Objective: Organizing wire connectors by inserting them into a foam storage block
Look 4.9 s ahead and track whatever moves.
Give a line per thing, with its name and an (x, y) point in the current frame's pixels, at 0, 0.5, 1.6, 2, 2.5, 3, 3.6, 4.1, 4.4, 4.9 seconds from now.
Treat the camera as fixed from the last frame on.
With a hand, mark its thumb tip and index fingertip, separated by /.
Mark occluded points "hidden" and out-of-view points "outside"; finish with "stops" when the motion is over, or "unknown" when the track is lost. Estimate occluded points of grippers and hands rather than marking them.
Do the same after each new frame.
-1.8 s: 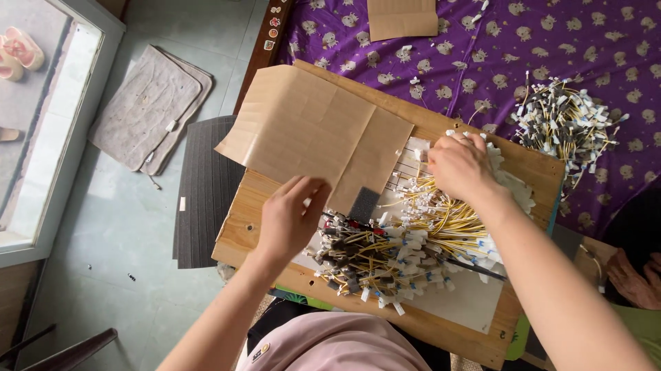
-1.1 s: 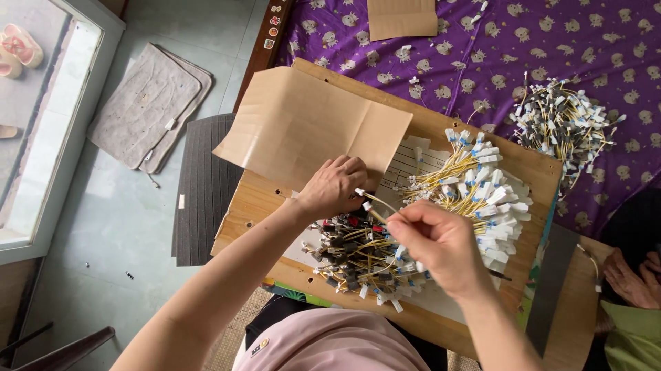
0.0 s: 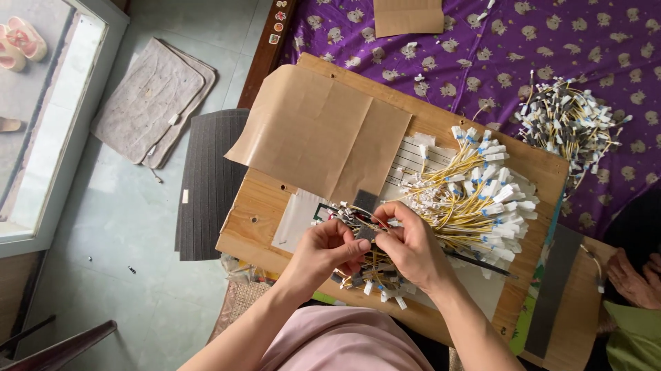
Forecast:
yellow wire with white connectors: (374, 233) (375, 231) (386, 235) (381, 229) (380, 242) (367, 250) hidden hidden hidden hidden
yellow wire with white connectors: (376, 221) (377, 222) (404, 210) (406, 212) (399, 225) (403, 213) (369, 218) (377, 225) stops
small gray foam piece: (365, 235) (367, 230) (382, 234) (379, 228) (379, 241) hidden hidden hidden hidden hidden
left hand: (370, 245)/(355, 250) (370, 229)/(356, 243) (363, 212)/(379, 222) (375, 226)/(373, 219) (374, 249)/(377, 204) (377, 252)/(367, 226) (344, 230)/(342, 226) (366, 199)/(372, 183) (372, 195)/(370, 183) (366, 197)/(368, 182)
right hand: (379, 238)/(373, 222) (381, 241)/(379, 227) (384, 235)/(388, 230) (393, 240)/(397, 234) (390, 248)/(392, 248) (403, 230)/(389, 231) (377, 224)/(369, 215) (383, 228)/(382, 196) stops

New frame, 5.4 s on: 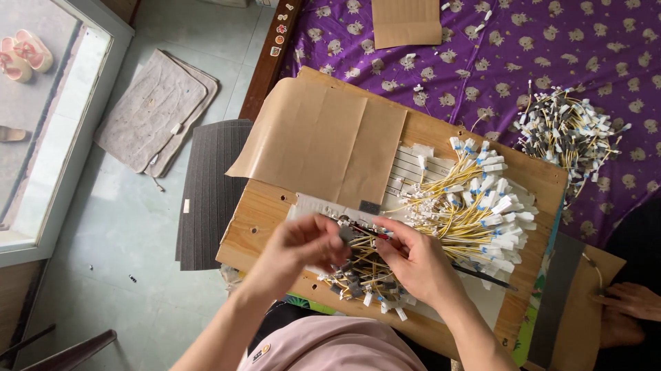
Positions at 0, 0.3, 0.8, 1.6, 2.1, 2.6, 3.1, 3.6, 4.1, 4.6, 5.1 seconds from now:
yellow wire with white connectors: (376, 235) (375, 239) (373, 238) (379, 250) (382, 253) (378, 270) hidden hidden hidden hidden hidden
small gray foam piece: (345, 236) (360, 240) (365, 236) (376, 252) (379, 253) hidden hidden hidden hidden hidden hidden
small gray foam piece: (370, 207) (370, 207) (370, 207) (370, 207) (370, 207) (370, 207) (370, 207) (366, 214) (364, 210) (350, 203) (345, 180)
left hand: (340, 241)/(339, 241) (365, 242)/(358, 249) (368, 233)/(363, 242) (375, 257)/(374, 233) (367, 263)/(370, 219) (370, 272)/(372, 271) (346, 197)/(349, 191) (371, 207)/(358, 206) (385, 195)/(369, 211) (347, 164)/(345, 201) (340, 187)/(335, 177)
right hand: (378, 245)/(370, 220) (380, 243)/(371, 224) (380, 246)/(369, 230) (390, 258)/(388, 261) (388, 260)/(391, 273) (390, 275)/(382, 288) (448, 240)/(442, 242) (456, 242)/(461, 248) (447, 208)/(435, 208) (427, 196)/(424, 201) (432, 195)/(435, 195)

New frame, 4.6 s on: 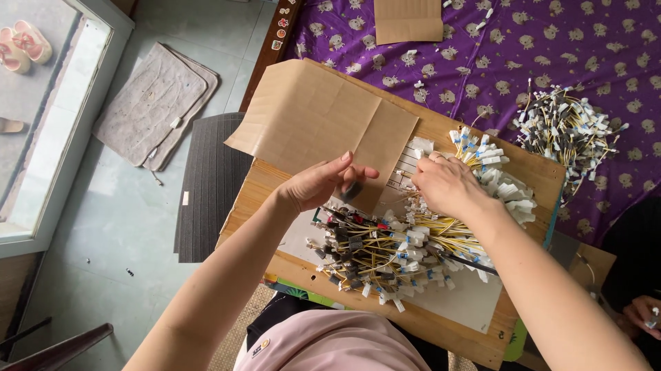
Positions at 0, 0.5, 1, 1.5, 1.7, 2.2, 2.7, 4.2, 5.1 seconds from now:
brown backing paper sheet: (323, 129) (323, 129) (323, 129) (323, 129) (323, 129) (323, 129) (323, 129) (323, 129) (316, 55)
yellow wire with white connectors: hidden (424, 172) (370, 219) (373, 228) (374, 228) (373, 226) (373, 232) (372, 247) hidden
small gray foam piece: (351, 192) (346, 170) (315, 188) (366, 232) (365, 225) (365, 221) (366, 216) hidden hidden
left hand: (349, 153)/(346, 190) (341, 177)/(336, 168) (307, 194)/(309, 186) (364, 237)/(360, 235) (362, 231)/(357, 231) (370, 221)/(359, 228) (339, 212)/(372, 235) (366, 251)/(362, 225) (252, 82)/(246, 108)
right hand: (427, 188)/(424, 194) (433, 185)/(436, 185) (381, 228)/(372, 227) (380, 226)/(367, 199) (386, 226)/(372, 195) (382, 237)/(371, 214) (385, 232)/(383, 232) (378, 251)/(376, 259) (393, 249)/(391, 244)

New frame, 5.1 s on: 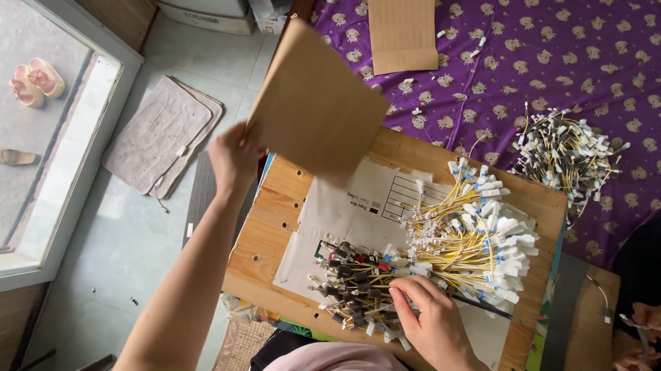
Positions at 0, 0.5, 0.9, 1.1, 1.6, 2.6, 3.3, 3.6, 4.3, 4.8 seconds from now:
brown backing paper sheet: (315, 103) (387, 99) stops
gray pre-cut foam sheet: (203, 196) (203, 196) (198, 195) (194, 190) (155, 203) (282, 235) (241, 367) (258, 308) (269, 278) (260, 320)
left hand: (254, 126)/(248, 151) (251, 116)/(249, 121) (198, 250)/(178, 261) (195, 250)/(181, 267) (139, 237)/(133, 235) (250, 329)/(261, 318) (150, 267)/(128, 159) (176, 276)/(163, 187) (160, 289)/(143, 220) (203, 324)/(200, 258)
right hand: (395, 292)/(393, 286) (396, 290)/(392, 283) (413, 309)/(410, 302) (421, 311)/(419, 303) (436, 305)/(431, 295) (372, 217)/(392, 132) (366, 308)/(343, 276) (350, 290)/(339, 249) (357, 302)/(376, 319) (337, 313)/(344, 282)

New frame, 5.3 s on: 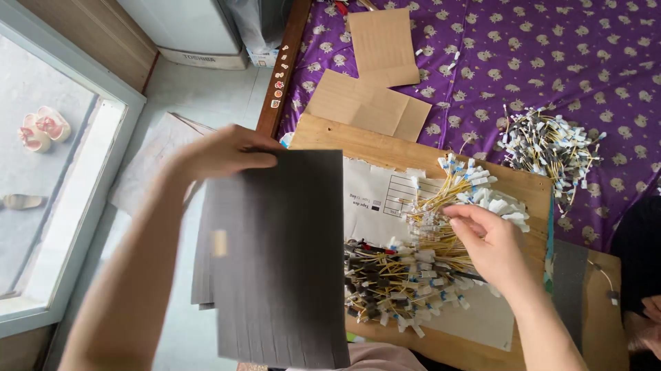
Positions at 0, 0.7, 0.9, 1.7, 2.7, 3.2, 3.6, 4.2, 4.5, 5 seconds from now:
gray pre-cut foam sheet: (279, 258) (313, 232) (307, 216) stops
yellow wire with white connectors: hidden hidden hidden hidden (483, 245) (399, 237) (381, 249) (385, 253) (383, 255) (390, 265)
small gray foam piece: hidden hidden hidden hidden (317, 172) (332, 167) (347, 244) (378, 256) (378, 250) (386, 253)
left hand: (280, 163)/(281, 150) (322, 174)/(327, 161) (321, 175)/(325, 162) (322, 174)/(321, 165) (317, 179)/(317, 165) (329, 179)/(326, 171) (338, 253)/(336, 253) (375, 264)/(369, 266) (376, 250)/(375, 264) (346, 238)/(388, 250)
right hand: (454, 223)/(447, 212) (458, 245)/(452, 241) (455, 245)/(452, 245) (455, 254)/(459, 260) (487, 246)/(492, 256) (407, 246)/(404, 254) (386, 255)/(384, 254) (389, 258)/(384, 250) (389, 263)/(382, 250) (402, 272)/(402, 278)

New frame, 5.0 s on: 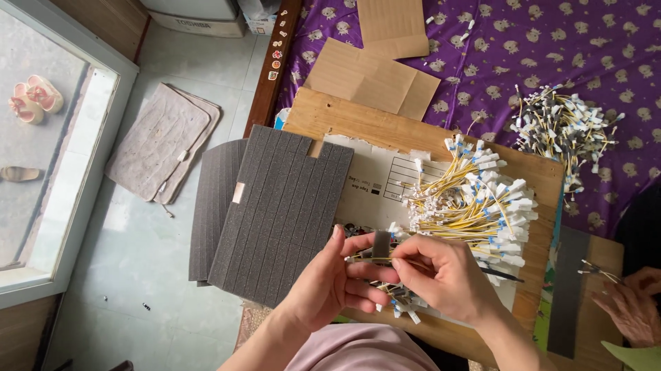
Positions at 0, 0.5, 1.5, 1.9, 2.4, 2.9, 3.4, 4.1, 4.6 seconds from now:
yellow wire with white connectors: (384, 259) (385, 262) (386, 275) (379, 268) hidden hidden hidden hidden hidden
yellow wire with white connectors: hidden hidden hidden hidden (477, 205) (485, 191) (374, 235) (378, 241) (382, 239)
small gray foam piece: (381, 245) (382, 262) hidden hidden hidden hidden hidden hidden hidden
small gray foam piece: hidden hidden hidden hidden hidden hidden (310, 167) (368, 248) (373, 244)
left hand: (338, 229)/(383, 241) (383, 274)/(374, 250) (379, 285)/(395, 265) (368, 273)/(378, 261) (368, 267)/(378, 252) (309, 182)/(319, 156) (311, 183)/(305, 164) (363, 256)/(356, 252) (371, 254)/(364, 254)
right hand: (397, 267)/(396, 272) (396, 265)/(398, 273) (389, 285)/(391, 296) (473, 215)/(461, 204) (489, 209)/(478, 201) (494, 202)/(492, 187) (380, 240)/(374, 233) (387, 247)/(375, 235) (389, 247)/(377, 233)

